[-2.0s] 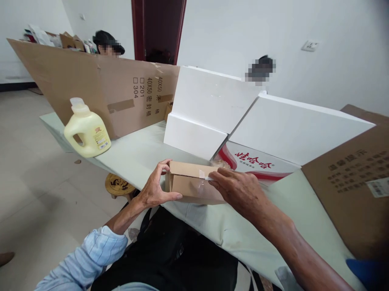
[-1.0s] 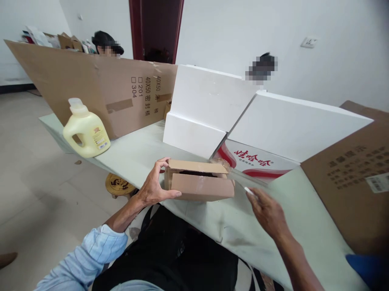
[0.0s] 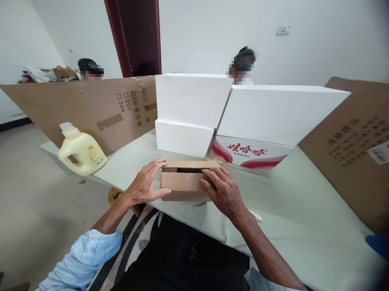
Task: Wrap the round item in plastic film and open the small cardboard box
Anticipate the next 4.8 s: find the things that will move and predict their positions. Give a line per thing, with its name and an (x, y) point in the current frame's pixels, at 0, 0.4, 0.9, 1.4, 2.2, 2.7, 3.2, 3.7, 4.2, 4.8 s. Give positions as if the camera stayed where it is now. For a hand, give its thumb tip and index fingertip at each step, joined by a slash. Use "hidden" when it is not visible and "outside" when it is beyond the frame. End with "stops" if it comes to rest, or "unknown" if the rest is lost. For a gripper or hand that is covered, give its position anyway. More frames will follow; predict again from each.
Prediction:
small brown cardboard box: (190, 180) (189, 181) (191, 184) (193, 184) (191, 185) (191, 187) (191, 187) (190, 188) (191, 188) (193, 197)
small piece of clear tape: hidden hidden hidden (188, 180) (184, 173) (187, 174) (191, 171) (193, 174) (194, 180) (195, 189)
left hand: (169, 189)/(169, 164) (176, 187)/(179, 167) (187, 176)/(190, 174) (189, 171)/(192, 176) (188, 163)/(183, 168) (195, 171)/(189, 171) (192, 174)/(191, 170) (193, 181)/(191, 180) (191, 175)/(186, 184) (192, 167)/(186, 171)
right hand: (203, 178)/(200, 172) (201, 179)/(199, 173) (201, 178)/(199, 176) (202, 178)/(200, 171) (203, 184)/(200, 174) (203, 188)/(201, 178) (202, 189)/(201, 179) (202, 190)/(201, 180) (203, 191)/(201, 181) (205, 204)/(204, 193)

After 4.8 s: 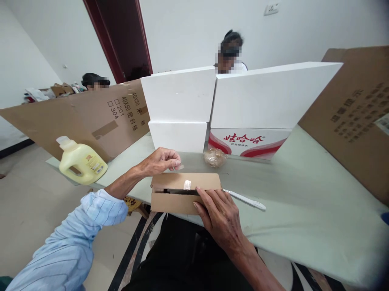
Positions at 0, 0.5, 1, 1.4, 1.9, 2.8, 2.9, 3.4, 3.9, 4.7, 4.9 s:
small piece of clear tape: (187, 184) (189, 182) (189, 180) (189, 181) (189, 181) (189, 182) (188, 181) (185, 172) (189, 185) (188, 182) (188, 181)
left hand: (181, 164)/(177, 168) (188, 170)/(188, 177) (189, 190)/(191, 188) (188, 181)/(190, 186) (189, 184)/(190, 187) (187, 183)/(184, 193) (188, 182)/(184, 192) (184, 168)/(180, 173) (191, 186)/(191, 190) (186, 186)/(184, 196) (187, 182)/(184, 190)

